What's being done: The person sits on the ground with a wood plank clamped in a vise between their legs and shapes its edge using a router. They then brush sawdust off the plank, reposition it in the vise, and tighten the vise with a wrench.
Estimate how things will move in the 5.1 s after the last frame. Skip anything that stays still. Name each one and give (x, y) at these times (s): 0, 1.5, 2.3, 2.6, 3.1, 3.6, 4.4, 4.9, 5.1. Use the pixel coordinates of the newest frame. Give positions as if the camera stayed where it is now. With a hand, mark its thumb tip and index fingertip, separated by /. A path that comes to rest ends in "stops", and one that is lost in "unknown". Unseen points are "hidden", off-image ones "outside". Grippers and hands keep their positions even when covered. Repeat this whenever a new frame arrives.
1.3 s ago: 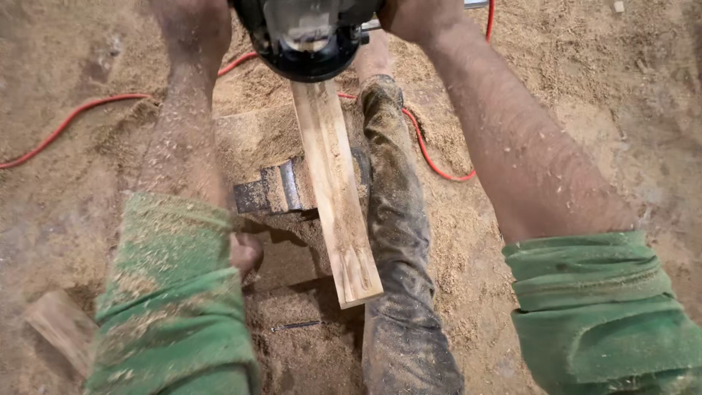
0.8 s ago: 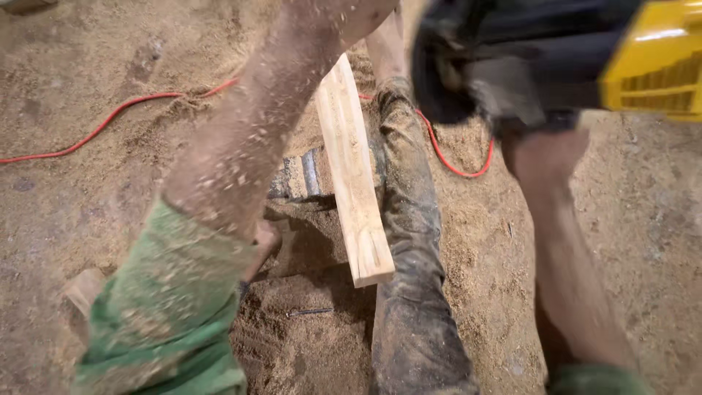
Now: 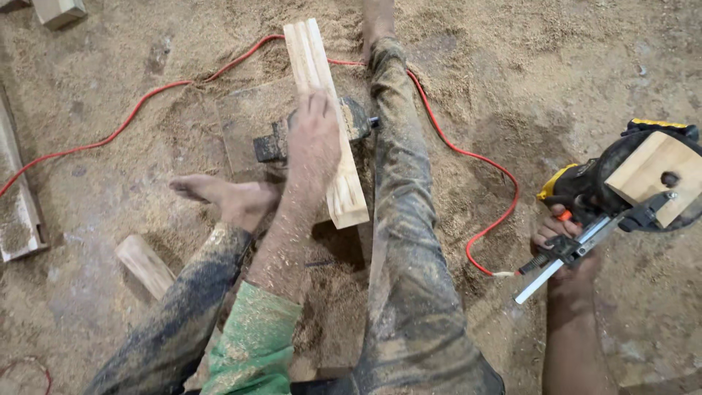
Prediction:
black and yellow router: (620, 192) (596, 191) (631, 214) (635, 219) (631, 233) (585, 202) stops
curved grooved wood plank: (327, 121) (327, 121) (327, 121) (327, 121) (325, 117) (333, 151) stops
thin metal vise rod: (318, 263) (318, 263) (318, 263) (318, 263) (318, 263) (335, 261) (370, 256) (396, 196) (388, 169)
left hand: (327, 121)/(325, 100) (369, 159)/(325, 114) (385, 186)/(340, 155) (356, 219)/(345, 206) (360, 211)/(324, 168) (317, 256)/(315, 252) (355, 283)/(362, 279) (370, 277)/(373, 269) (363, 271)/(363, 262)
right hand: (586, 226)/(563, 218) (577, 230)/(564, 221) (571, 217)/(559, 204) (571, 205)/(555, 203) (560, 246)/(550, 239) (563, 297)/(553, 298) (389, 254)/(390, 235) (393, 195)/(385, 190) (385, 175)/(377, 170)

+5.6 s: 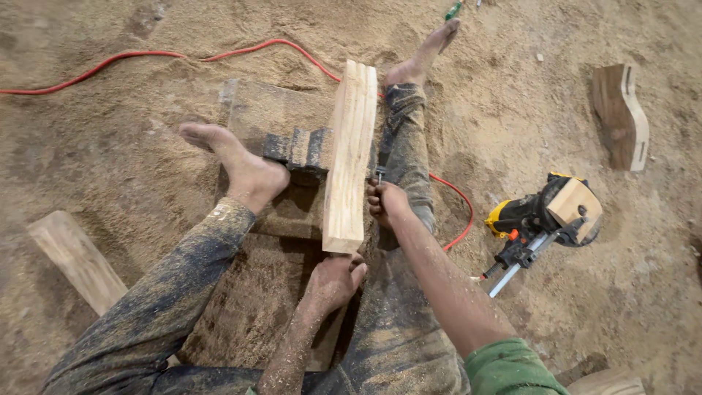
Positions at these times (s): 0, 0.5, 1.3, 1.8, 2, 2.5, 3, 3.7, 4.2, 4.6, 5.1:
thin metal vise rod: (380, 181) (376, 169) (375, 167) (375, 168) (373, 169) (371, 176) (372, 182) (366, 185) (373, 169) (377, 163) (379, 168)
left hand: (364, 268)/(358, 266) (293, 225)/(288, 227) (295, 225)/(287, 216) (296, 218)/(290, 213) (310, 203)/(301, 197) (344, 213)/(329, 190) (348, 227)/(324, 198) (337, 230)/(316, 200) (337, 226)/(319, 194) (329, 215)/(321, 195) (329, 207)/(325, 193)
right hand: (374, 180)/(370, 177) (375, 166)/(369, 173) (374, 172)/(377, 155) (371, 172)/(374, 157) (371, 172)/(377, 159) (369, 166)/(368, 172) (368, 175)/(373, 174) (360, 181)/(358, 184) (381, 153)/(371, 154) (383, 119)/(374, 127) (389, 117)/(382, 125)

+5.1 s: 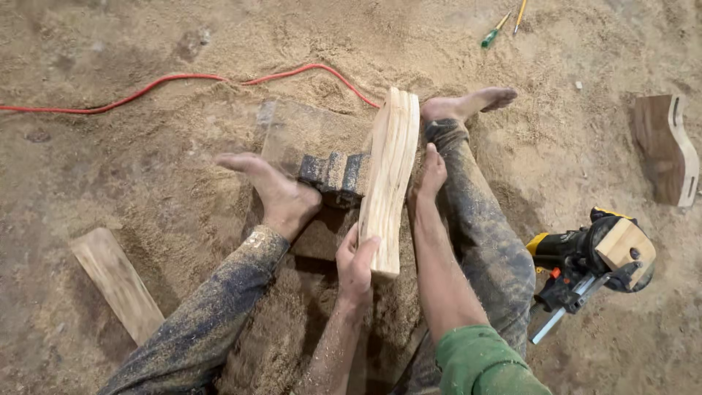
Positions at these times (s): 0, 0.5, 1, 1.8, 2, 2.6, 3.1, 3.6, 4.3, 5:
curved grooved wood plank: (388, 181) (389, 183) (389, 179) (387, 178) (377, 192) (376, 184) (368, 181) (370, 195) (360, 273) (450, 248)
thin metal vise rod: (423, 199) (428, 207) (418, 180) (415, 210) (415, 218) (409, 217) (408, 226) stops
left hand: (373, 241)/(365, 223) (375, 238)/(374, 216) (376, 238)/(369, 220) (371, 241)/(373, 224) (364, 244)/(369, 227) (358, 250)/(350, 229) (357, 239)/(343, 228) (364, 262)/(348, 253) (343, 281)/(342, 233) (348, 260)/(340, 238)
right hand: (432, 145)/(423, 153) (458, 181)/(430, 203) (410, 170)/(406, 181) (410, 191)/(409, 201) (411, 204)/(407, 215) (400, 208)/(400, 219) (405, 223)/(411, 216) (444, 225)/(428, 213) (386, 305)/(398, 252) (511, 239)/(470, 223)

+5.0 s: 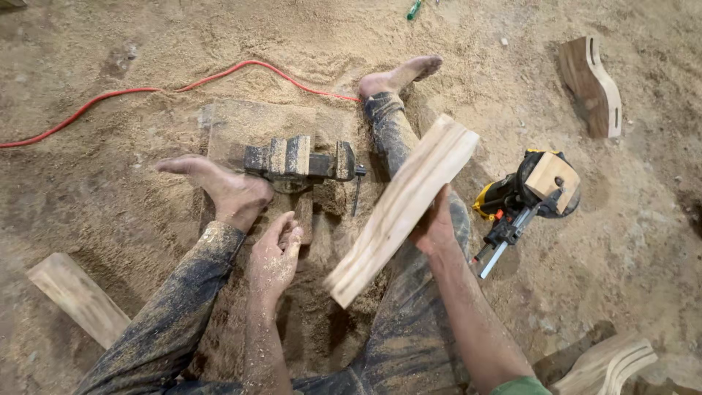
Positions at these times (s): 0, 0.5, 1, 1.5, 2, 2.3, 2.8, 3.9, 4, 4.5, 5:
curved grooved wood plank: (404, 208) (428, 214) (523, 214) (522, 326) outside outside (615, 384) stops
left hand: (299, 231)/(291, 213) (333, 241)/(336, 230) (392, 272)/(392, 242) (456, 349)/(444, 334) (483, 383)/(479, 368) (466, 350)/(461, 341) (452, 333)/(452, 325) (516, 335)/(503, 322) (516, 344)/(506, 328) (552, 310)/(541, 302) (561, 159)/(557, 145)
right hand: (444, 185)/(412, 179) (462, 175)/(424, 179) (563, 193)/(536, 182) (618, 355)/(576, 316) outside outside (533, 323)/(556, 322) (538, 317)/(567, 320) (539, 316)/(567, 319) (541, 316)/(570, 320) (525, 317)/(553, 320)

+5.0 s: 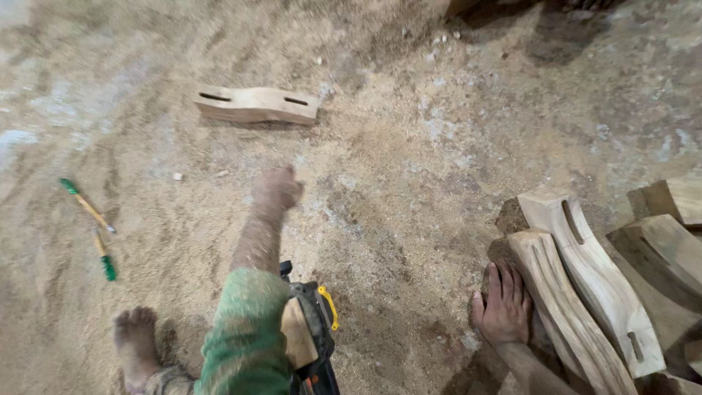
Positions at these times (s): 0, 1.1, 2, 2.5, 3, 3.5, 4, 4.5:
curved wood plank with slots: (257, 105) (261, 130) (360, 275) (358, 268) (379, 273) (413, 274) (434, 273) (430, 276)
left hand: (303, 185)/(289, 175) (312, 159)/(314, 138) (418, 287)/(400, 264) (428, 299)/(406, 278) (405, 304)/(377, 285) (272, 283)/(248, 270) (125, 293)/(114, 293) (120, 316)/(116, 314)

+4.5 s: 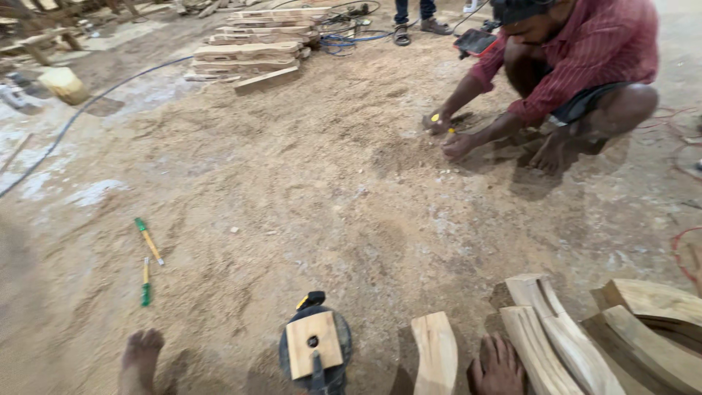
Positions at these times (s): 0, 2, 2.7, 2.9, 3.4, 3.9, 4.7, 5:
curved wood plank with slots: (434, 354) outside outside outside outside outside outside outside
left hand: (157, 330)/(156, 326) outside outside outside outside outside outside outside
right hand: (474, 356)/(487, 330) outside outside outside outside outside outside outside

